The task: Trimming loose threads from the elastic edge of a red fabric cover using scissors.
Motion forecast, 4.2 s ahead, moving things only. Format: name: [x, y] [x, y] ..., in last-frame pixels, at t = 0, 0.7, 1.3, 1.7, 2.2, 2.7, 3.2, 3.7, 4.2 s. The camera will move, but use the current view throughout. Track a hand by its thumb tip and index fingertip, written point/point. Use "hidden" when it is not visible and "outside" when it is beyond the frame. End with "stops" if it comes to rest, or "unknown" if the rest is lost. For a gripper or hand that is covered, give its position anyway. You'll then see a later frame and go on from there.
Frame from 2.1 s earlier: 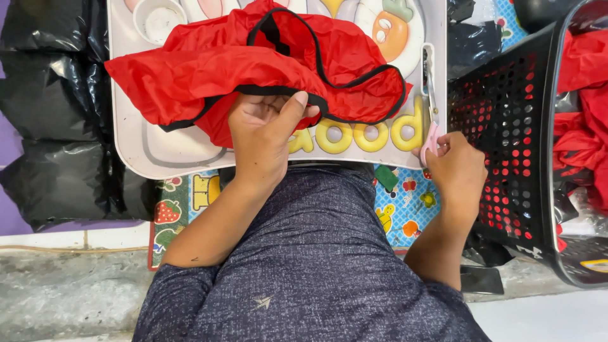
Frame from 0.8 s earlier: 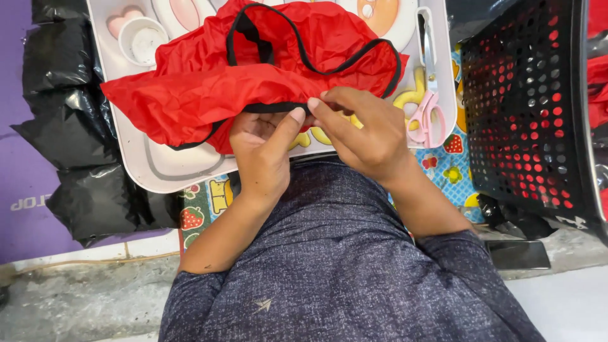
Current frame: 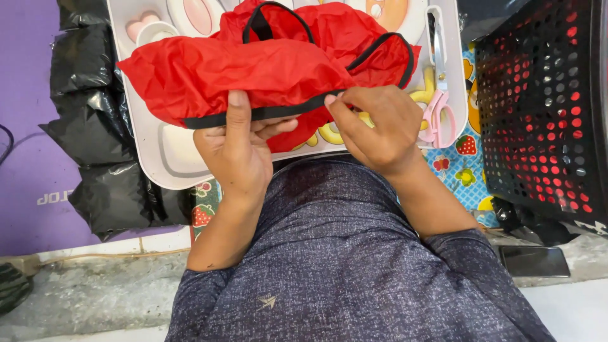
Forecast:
red fabric cover with black elastic edge: [268, 72] [232, 68] [248, 68] [256, 70] [274, 72] [292, 81] [275, 74] [292, 73] [294, 70]
left hand: [236, 97]/[245, 90] [216, 87]/[212, 128] [205, 89]/[243, 109] [221, 76]/[204, 130] [280, 128]/[282, 111] [235, 81]/[242, 95] [188, 23]/[180, 34] [281, 53]/[281, 47] [190, 78]/[211, 99]
right hand: [336, 101]/[331, 107] [386, 83]/[386, 83] [350, 88]/[348, 100] [388, 94]/[379, 89] [337, 99]/[339, 91] [378, 61]/[374, 73] [391, 31]/[387, 36] [310, 39]/[320, 46] [389, 58]/[382, 66]

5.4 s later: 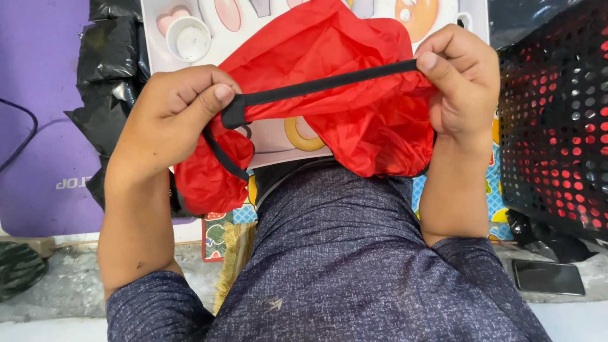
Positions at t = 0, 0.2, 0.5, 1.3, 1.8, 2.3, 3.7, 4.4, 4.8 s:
red fabric cover with black elastic edge: [323, 90] [316, 94] [321, 99] [341, 94] [375, 89] [392, 87] [359, 102] [366, 112] [357, 106]
left hand: [228, 87]/[235, 110] [223, 84]/[212, 119] [261, 93]/[265, 114] [316, 52]/[308, 64] [339, 16]/[321, 32] [305, 60]/[323, 63] [327, 76]/[330, 73] [324, 74]/[325, 77] [314, 74]/[316, 76]
right hand: [423, 55]/[421, 61] [426, 52]/[425, 59] [403, 49]/[404, 57] [328, 74]/[334, 37] [224, 265]/[187, 256] [345, 77]/[340, 49] [336, 71]/[333, 77] [341, 66]/[336, 53] [435, 46]/[413, 58]

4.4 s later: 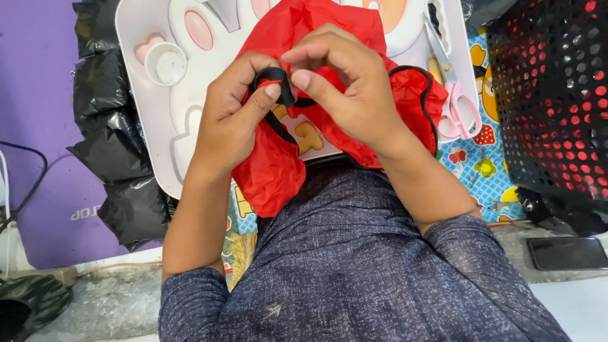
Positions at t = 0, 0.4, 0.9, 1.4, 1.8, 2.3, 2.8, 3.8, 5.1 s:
red fabric cover with black elastic edge: [328, 114] [321, 109] [313, 108] [307, 108] [313, 107] [322, 131] [320, 120] [319, 115] [316, 122]
pink-handled scissors: [449, 76] [449, 76] [447, 72] [455, 76] [514, 42] [317, 22] [378, 17] [350, 114] [343, 116]
left hand: [278, 83]/[283, 85] [271, 84]/[277, 85] [250, 81]/[260, 77] [249, 80]/[255, 81] [261, 83]/[268, 79] [284, 101]/[288, 92] [270, 90]/[280, 72] [261, 85]/[265, 79] [261, 90]/[265, 80]
right hand: [294, 73]/[287, 61] [378, 41]/[366, 54] [454, 101]/[469, 96] [469, 117]/[466, 110] [438, 117]/[468, 81] [279, 87]/[305, 63] [320, 73]/[349, 55] [380, 158]/[373, 132] [360, 153]/[369, 135]

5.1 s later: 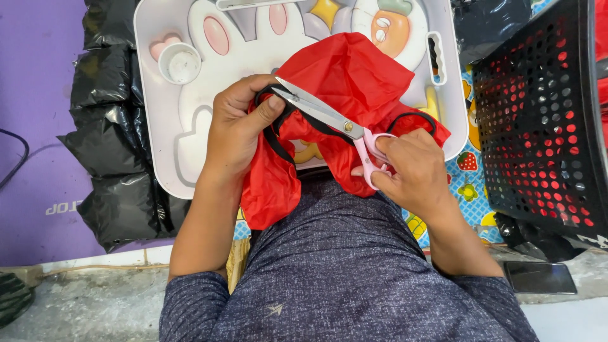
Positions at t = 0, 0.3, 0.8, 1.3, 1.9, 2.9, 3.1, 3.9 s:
pink-handled scissors: [351, 128] [364, 123] [349, 128] [350, 124] [353, 128] [351, 133] [350, 133] [356, 130]

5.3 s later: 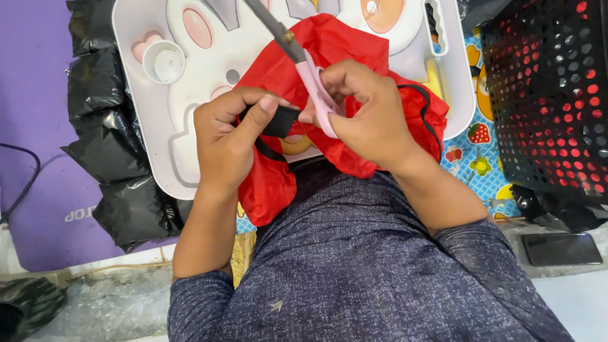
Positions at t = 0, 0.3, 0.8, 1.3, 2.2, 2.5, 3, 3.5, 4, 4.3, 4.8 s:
red fabric cover with black elastic edge: [328, 112] [325, 113] [323, 115] [331, 115] [333, 98] [326, 97] [328, 96] [322, 99] [340, 111] [335, 110] [321, 115]
pink-handled scissors: [296, 52] [319, 37] [311, 45] [314, 51] [351, 44] [337, 56] [329, 75] [386, 71] [333, 45] [337, 51] [375, 87]
left hand: [272, 99]/[282, 104] [280, 112]/[290, 101] [280, 105]/[279, 113] [299, 108]/[298, 108] [288, 104]/[284, 122] [282, 102]/[279, 116] [282, 111]/[288, 126] [268, 107]/[276, 123] [295, 121]/[292, 94] [296, 111]/[284, 100] [264, 91]/[270, 85]
right hand: [298, 115]/[315, 102] [310, 101]/[330, 83] [305, 107]/[323, 89] [310, 111]/[328, 97] [326, 100]/[348, 84] [319, 103]/[333, 97] [311, 125]/[328, 112] [353, 129]/[378, 108] [302, 103]/[331, 91] [314, 111]/[337, 95] [364, 151]/[398, 127]

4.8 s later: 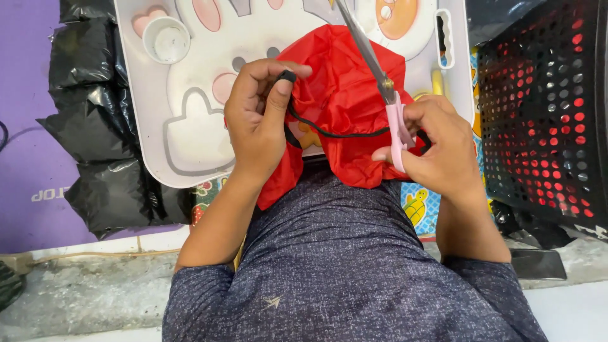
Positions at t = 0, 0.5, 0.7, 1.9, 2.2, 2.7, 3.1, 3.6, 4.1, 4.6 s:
red fabric cover with black elastic edge: [337, 112] [331, 116] [329, 116] [329, 118] [329, 119] [327, 119] [327, 119] [327, 114] stops
pink-handled scissors: [388, 90] [364, 104] [358, 111] [356, 119] [355, 119] [387, 100] [377, 109] [381, 111] [373, 120] [364, 124]
left hand: [283, 80]/[288, 75] [278, 73]/[281, 71] [277, 74]/[282, 72] [282, 83]/[287, 76] [285, 84]/[289, 76] [288, 83]/[284, 82] [285, 86]/[281, 82] [281, 88]/[280, 75] [281, 88]/[275, 80] [283, 87]/[260, 86]
right hand: [370, 154]/[406, 133] [361, 167]/[392, 134] [362, 170]/[389, 143] [376, 161]/[377, 146] [380, 162]/[375, 147] [392, 144]/[415, 123] [391, 148]/[406, 129] [387, 161]/[401, 141] [378, 170]/[394, 146] [391, 159]/[393, 144]

